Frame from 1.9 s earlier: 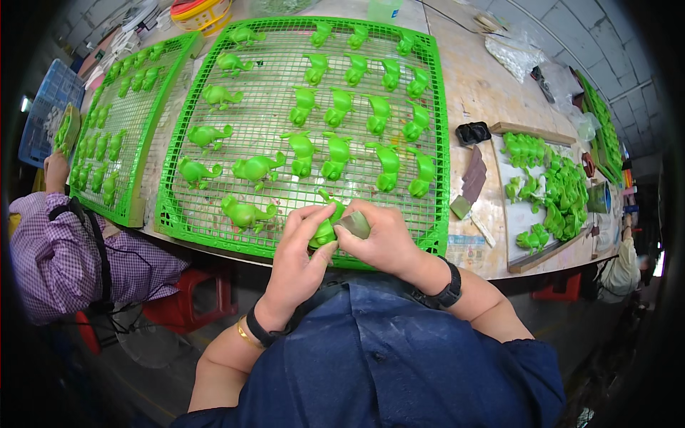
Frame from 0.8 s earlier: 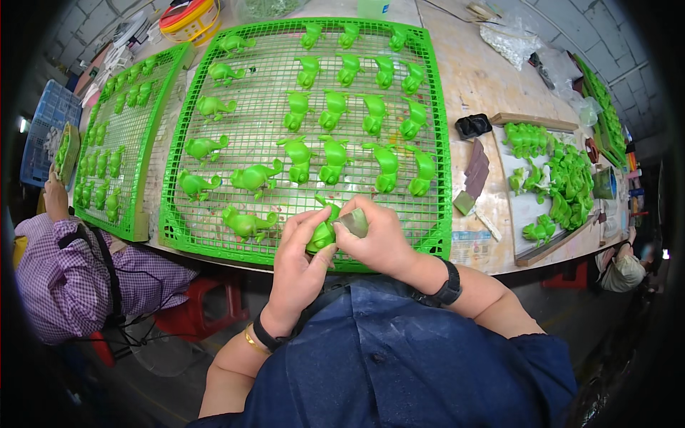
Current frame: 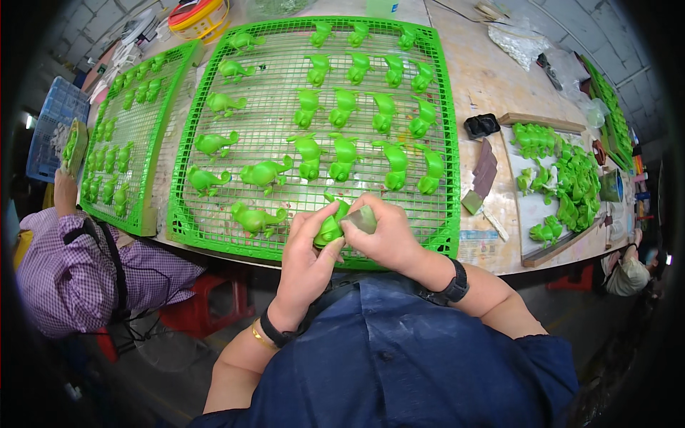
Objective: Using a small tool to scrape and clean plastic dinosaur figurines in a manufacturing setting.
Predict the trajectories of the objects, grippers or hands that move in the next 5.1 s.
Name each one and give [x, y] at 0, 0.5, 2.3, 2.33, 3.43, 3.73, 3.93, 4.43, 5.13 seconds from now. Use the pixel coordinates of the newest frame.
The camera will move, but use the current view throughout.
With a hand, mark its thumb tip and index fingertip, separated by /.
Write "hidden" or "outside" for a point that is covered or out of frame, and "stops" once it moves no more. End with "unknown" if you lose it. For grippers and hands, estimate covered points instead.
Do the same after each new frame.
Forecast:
folded gray-green sandpaper piece: [361, 218] [364, 219] [360, 221] [360, 222] [378, 207] [372, 209] [365, 213] [362, 218] [361, 224]
right hand: [343, 225]/[353, 218] [346, 226]/[355, 219] [344, 225]/[353, 213] [344, 227]/[352, 215] [366, 211]/[367, 209] [366, 213]/[372, 204] [355, 224]/[365, 214] [349, 231]/[360, 227] [349, 234]/[359, 229]

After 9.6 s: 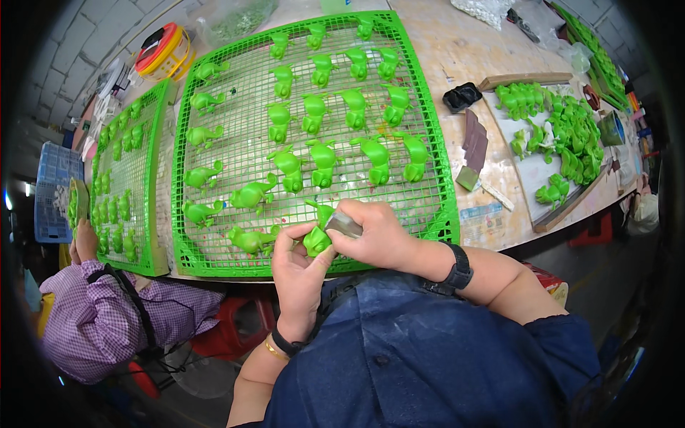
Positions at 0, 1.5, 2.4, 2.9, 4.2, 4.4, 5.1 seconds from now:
folded gray-green sandpaper piece: [344, 224] [344, 214] [329, 226] [337, 230] [372, 199] [368, 201] [365, 202]
left hand: [335, 248]/[313, 226] [335, 247]/[314, 225] [328, 248]/[305, 225] [330, 248]/[306, 224] [324, 241]/[304, 215] [316, 243]/[301, 218] [303, 235]/[300, 224]
right hand: [332, 232]/[346, 224] [330, 225]/[342, 216] [324, 234]/[332, 222] [329, 238]/[333, 223] [356, 208]/[359, 204] [356, 199]/[344, 190] [357, 197]/[351, 195]

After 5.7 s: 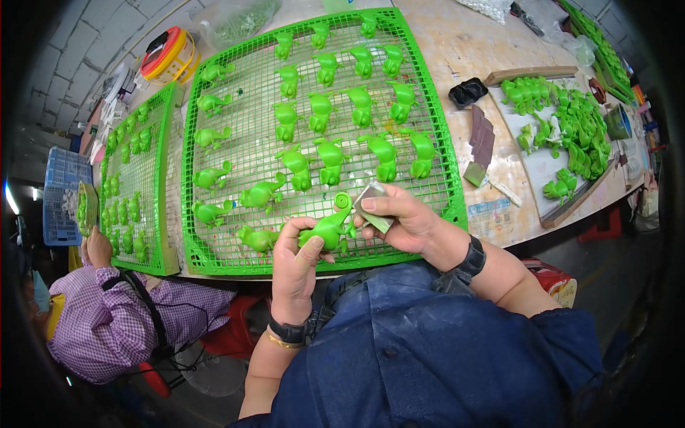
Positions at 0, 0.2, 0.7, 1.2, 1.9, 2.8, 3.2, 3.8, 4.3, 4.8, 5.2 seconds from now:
folded gray-green sandpaper piece: [374, 205] [376, 210] [377, 212] [380, 211] [383, 213] [378, 218] [380, 217] [377, 220] [372, 225] [374, 214] [385, 195]
left hand: [319, 237]/[315, 224] [319, 239]/[317, 224] [324, 245]/[317, 227] [327, 246]/[314, 220] [338, 254]/[311, 218] [333, 250]/[313, 210] [329, 246]/[308, 205] [311, 235]/[306, 204] [292, 231]/[294, 206] [297, 237]/[303, 215] [334, 261]/[321, 234]
right hand: [367, 202]/[359, 198] [370, 208]/[359, 203] [373, 210]/[360, 207] [373, 210]/[360, 206] [378, 210]/[361, 205] [372, 217]/[356, 213] [374, 217]/[357, 212] [371, 220]/[354, 214] [363, 228]/[346, 221] [366, 212]/[354, 211] [376, 193]/[367, 184]

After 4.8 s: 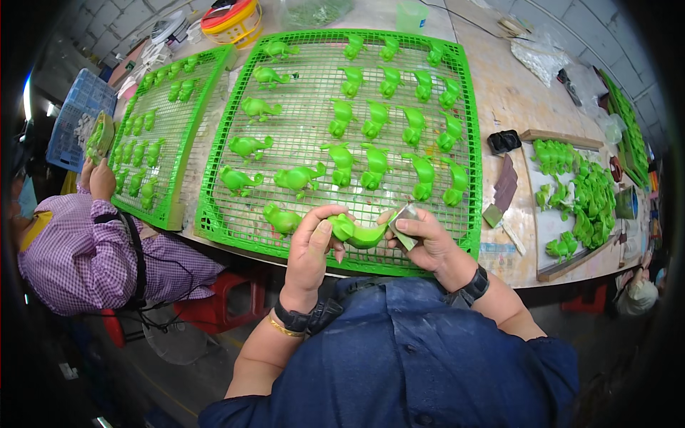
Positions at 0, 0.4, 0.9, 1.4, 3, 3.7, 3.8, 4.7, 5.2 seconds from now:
green plastic dinosaur figurine: [359, 233] [364, 239] [362, 245] [362, 252] [367, 285] [372, 283] [373, 283] [369, 285] [366, 282]
folded gray-green sandpaper piece: [405, 225] [422, 210] [390, 256] [383, 250] [381, 282] [394, 263] [397, 265] [388, 278] [381, 275]
left hand: [329, 227]/[339, 208] [359, 258]/[355, 229] [366, 262]/[363, 233] [376, 263]/[371, 239] [381, 296]/[365, 271] stops
right hand: [399, 221]/[386, 218] [415, 206]/[407, 196] [380, 259]/[381, 250] [374, 255]/[372, 246] [380, 290]/[368, 274] [380, 274]/[381, 265] [387, 275]/[388, 266] [382, 286]/[380, 275] [374, 285]/[380, 275]

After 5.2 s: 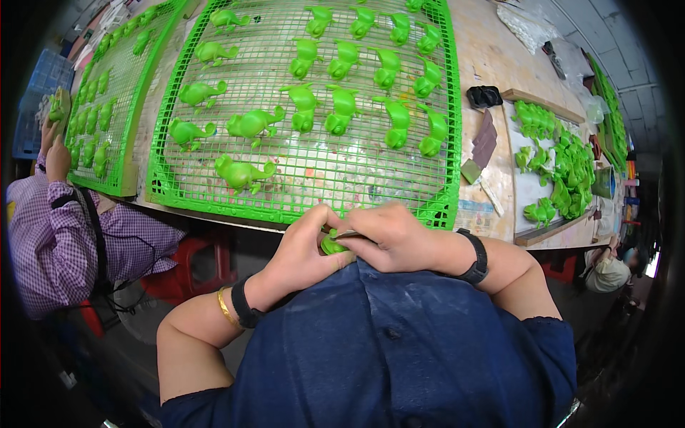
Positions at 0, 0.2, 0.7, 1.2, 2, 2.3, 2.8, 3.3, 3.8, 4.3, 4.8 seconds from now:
green plastic dinosaur figurine: [335, 242] [339, 242] [344, 226] [344, 219] [350, 213] [352, 213] [350, 217] [340, 227] [337, 225] [334, 220] [331, 191]
folded gray-green sandpaper piece: [352, 234] [365, 229] [380, 205] [377, 233] [370, 249] [374, 244] [367, 235] [381, 216] [367, 213] [361, 216] [378, 185]
left hand: [354, 256]/[338, 230] [353, 257]/[337, 231] [348, 246]/[337, 217] [343, 241]/[334, 212] [344, 241]/[338, 214] [344, 241]/[337, 214] [350, 241]/[340, 218] [355, 246]/[337, 216] [350, 243]/[332, 215] [348, 237]/[326, 212] [339, 214]/[319, 188]
right hand: [345, 245]/[352, 234] [353, 241]/[359, 230] [368, 213]/[371, 202] [369, 241]/[370, 231] [367, 256]/[368, 248] [366, 251]/[372, 241] [358, 244]/[360, 232] [368, 225]/[373, 209] [355, 222]/[364, 213] [351, 217]/[360, 209] [362, 186]/[370, 177]

